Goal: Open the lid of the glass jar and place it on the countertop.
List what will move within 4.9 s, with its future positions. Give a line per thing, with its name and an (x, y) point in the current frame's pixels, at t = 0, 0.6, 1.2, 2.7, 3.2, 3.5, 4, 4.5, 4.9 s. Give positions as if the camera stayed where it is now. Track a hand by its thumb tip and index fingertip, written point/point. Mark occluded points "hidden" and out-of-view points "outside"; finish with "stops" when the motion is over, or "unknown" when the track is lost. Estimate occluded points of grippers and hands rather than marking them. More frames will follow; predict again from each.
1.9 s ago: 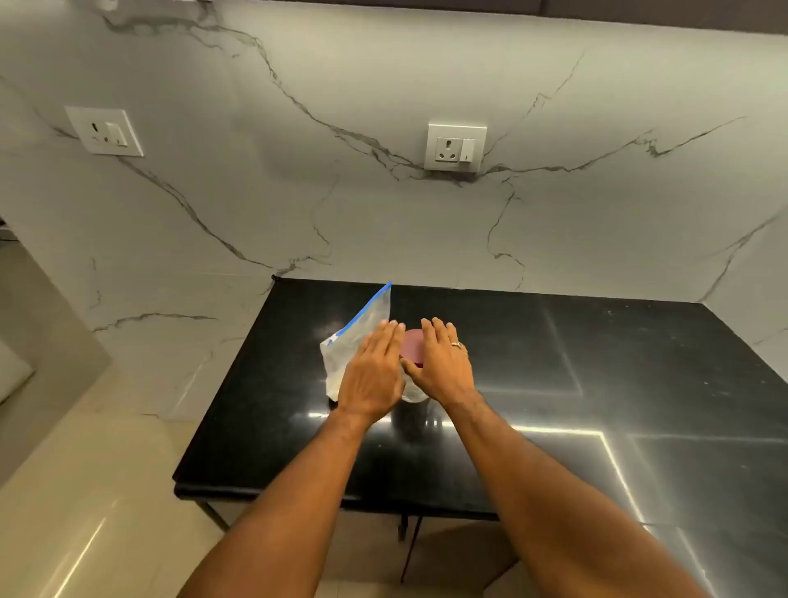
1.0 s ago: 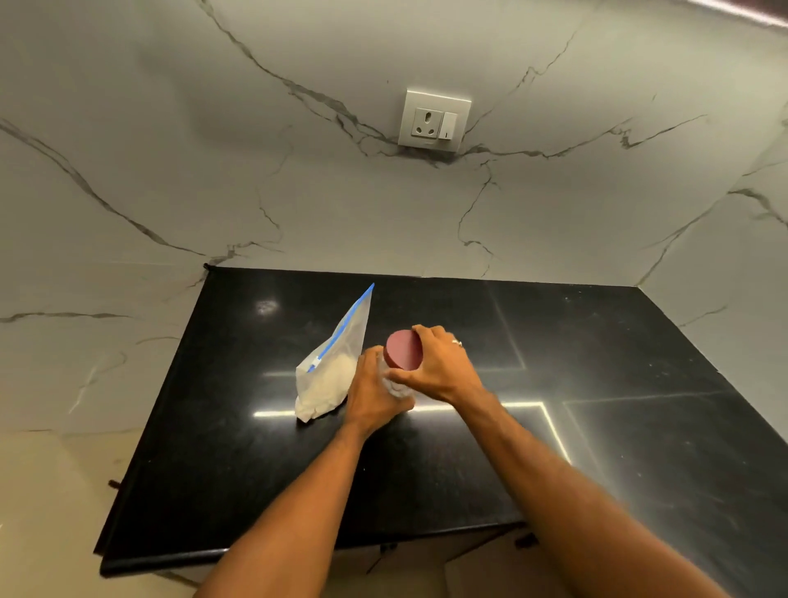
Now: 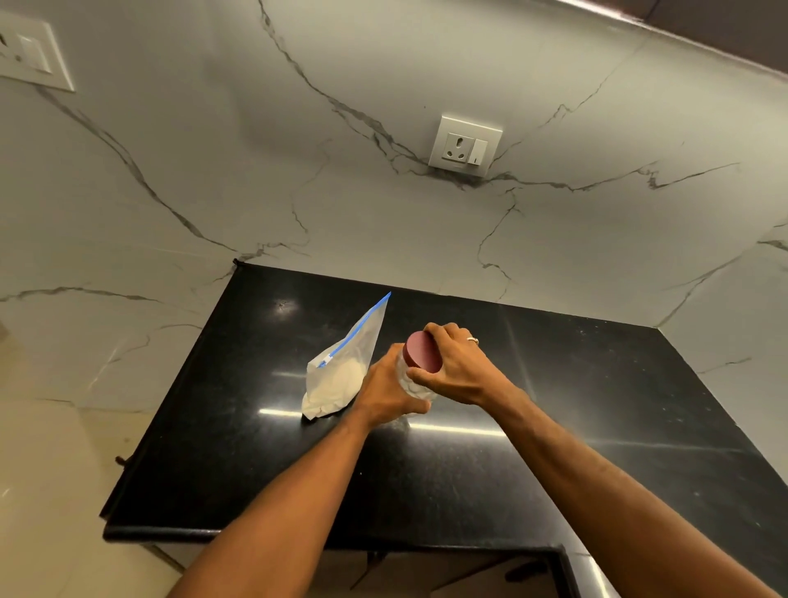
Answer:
clear textured glass jar: (416, 381) (425, 385) (429, 382) (426, 379) (433, 380) (431, 380) (428, 370) (431, 374) (433, 375)
red jar lid: (424, 351) (434, 354) (431, 347) (428, 339) (435, 340) (433, 341) (441, 335) stops
left hand: (435, 403)/(415, 350) (441, 402)/(430, 344) (440, 402)/(429, 344) (435, 397)/(425, 343) (440, 398)/(429, 343) (442, 396)/(427, 340) (447, 386)/(432, 330) stops
right hand: (406, 370)/(425, 328) (416, 368)/(424, 326) (417, 371)/(420, 321) (410, 358)/(428, 324) (422, 363)/(432, 319) (419, 365)/(436, 307) (422, 367)/(450, 321) (431, 366)/(448, 317) (428, 358)/(452, 313)

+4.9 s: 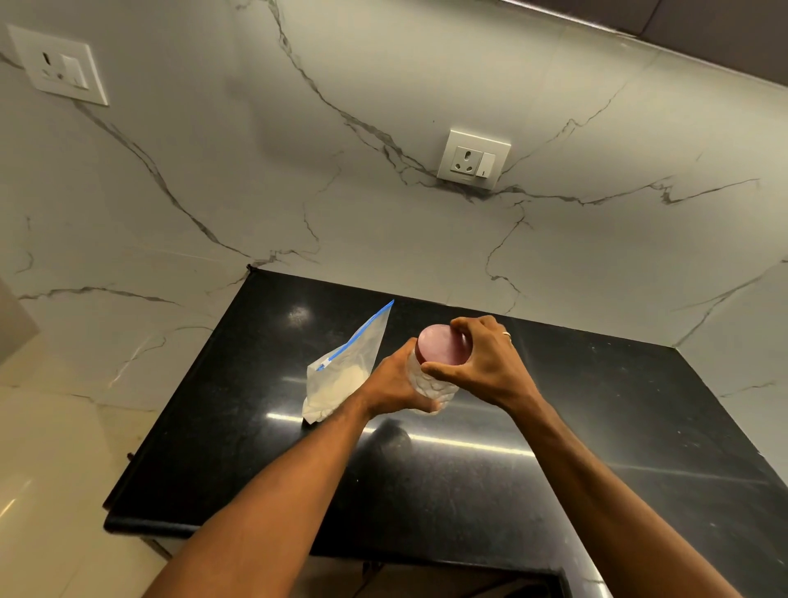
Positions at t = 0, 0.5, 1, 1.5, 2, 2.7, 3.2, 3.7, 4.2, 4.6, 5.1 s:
clear textured glass jar: (432, 385) (432, 385) (435, 378) (436, 379) (433, 376) (433, 367) (431, 379) (439, 384) stops
red jar lid: (442, 345) (439, 343) (442, 337) (442, 340) (443, 341) (489, 331) (481, 389) (469, 414) (465, 414) (468, 416) (472, 414)
left hand: (444, 401)/(434, 343) (443, 403)/(433, 346) (446, 398)/(436, 341) (445, 402)/(437, 347) (442, 404)/(434, 350) (439, 404)/(427, 350) (435, 421)/(419, 366) (442, 428)/(424, 372) (442, 428)/(419, 367) (438, 433)/(404, 363) (434, 379)/(413, 329)
right hand: (425, 366)/(452, 323) (419, 368)/(454, 307) (420, 360)/(453, 299) (423, 364)/(445, 317) (440, 375)/(429, 317) (470, 343)/(503, 314) (460, 408)/(493, 377) (449, 431)/(484, 402) (449, 435)/(478, 405) (456, 431)/(488, 397) (462, 347)/(476, 312)

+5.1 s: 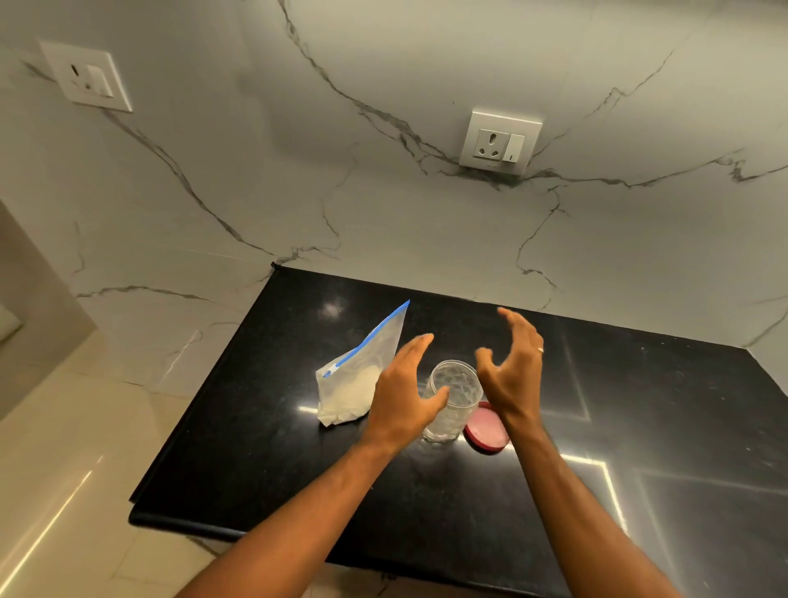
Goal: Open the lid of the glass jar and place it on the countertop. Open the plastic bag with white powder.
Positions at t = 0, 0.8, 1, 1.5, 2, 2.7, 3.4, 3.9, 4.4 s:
blue-zip plastic bag of white powder: (358, 372) (358, 372) (353, 381) (372, 361) (389, 315) (398, 322) (378, 309) (378, 307) (387, 308)
left hand: (450, 386)/(427, 332) (350, 378)/(334, 347) (341, 369)/(338, 357) (352, 311)/(352, 303) (371, 249)/(378, 242) (386, 251)/(395, 245) (346, 229)/(358, 233) stops
right hand: (483, 351)/(499, 312) (344, 373)/(338, 343) (347, 364)/(346, 351) (364, 311)/(367, 304) (387, 267)/(395, 255) (391, 241)/(395, 235) (435, 274)/(435, 270) (464, 284)/(463, 279) (450, 283)/(447, 278)

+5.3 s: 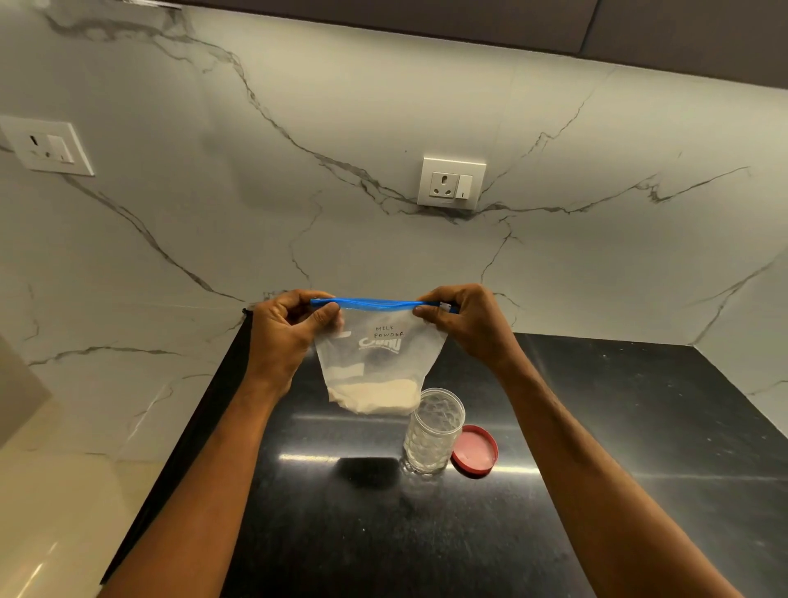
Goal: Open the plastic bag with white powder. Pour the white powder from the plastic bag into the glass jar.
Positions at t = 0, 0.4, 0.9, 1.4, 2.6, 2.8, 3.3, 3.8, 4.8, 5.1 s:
blue-zip plastic bag of white powder: (379, 353) (382, 348) (379, 328) (439, 314) (545, 348) (543, 348) (541, 352) (536, 358) (525, 354) (524, 359)
left hand: (334, 309)/(333, 299) (391, 302)/(391, 273) (404, 270)/(405, 263) (469, 247)/(469, 238) (503, 300)/(495, 299) (502, 301)/(494, 302) (486, 313)/(485, 309) (472, 327)/(474, 322) (453, 331)/(455, 325) (451, 333)/(453, 329)
right hand: (418, 309)/(417, 299) (400, 298)/(398, 292) (413, 271)/(421, 261) (473, 375)/(466, 346) (605, 365)/(596, 353) (604, 367)/(594, 350) (600, 359)/(590, 345) (591, 357)/(582, 344) (578, 361)/(575, 341) (578, 367)/(571, 347)

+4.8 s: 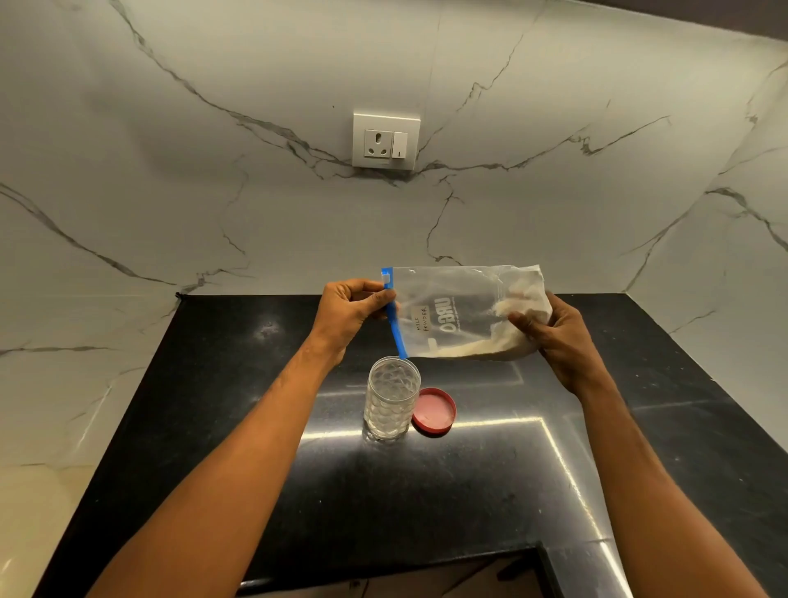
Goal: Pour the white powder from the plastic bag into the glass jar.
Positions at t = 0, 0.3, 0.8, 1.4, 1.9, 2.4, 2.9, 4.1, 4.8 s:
blue-zip plastic bag of white powder: (464, 313) (464, 317) (455, 321) (454, 328) (449, 320) (449, 317) (440, 315) stops
left hand: (392, 296)/(394, 290) (390, 298)/(393, 294) (384, 302)/(387, 297) (379, 309)/(382, 303) (374, 307)/(377, 302) (372, 307)/(375, 301) (363, 316)/(367, 311) stops
right hand: (514, 314)/(512, 295) (514, 321)/(508, 302) (488, 339)/(492, 298) (501, 346)/(504, 309) (500, 327)/(506, 300) (500, 325)/(507, 297) (497, 316)/(497, 298) (499, 307)/(500, 293) (500, 306)/(501, 289)

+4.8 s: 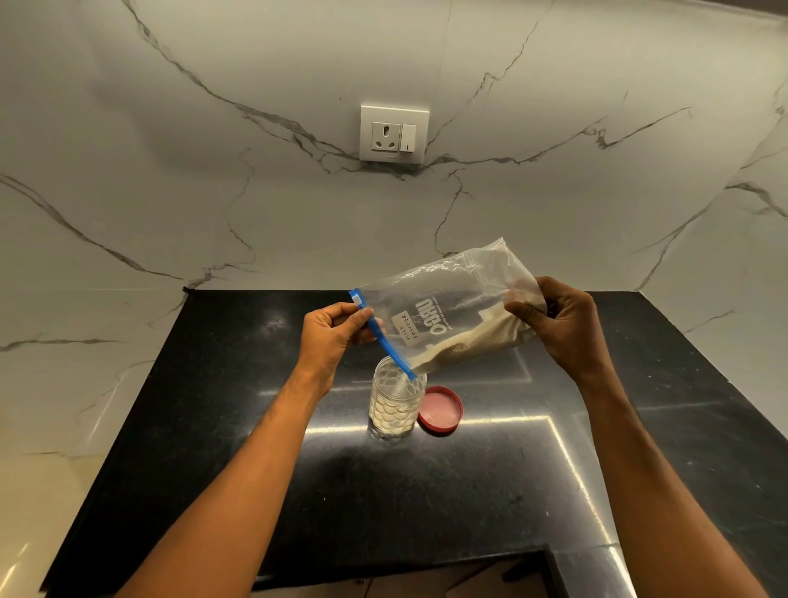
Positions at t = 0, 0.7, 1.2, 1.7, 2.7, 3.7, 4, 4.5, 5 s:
right hand: (510, 305)/(512, 287) (509, 304)/(511, 286) (509, 305)/(511, 287) (508, 306)/(510, 291) (506, 300)/(507, 286) (504, 294)/(504, 281) (501, 289)/(501, 280) stops

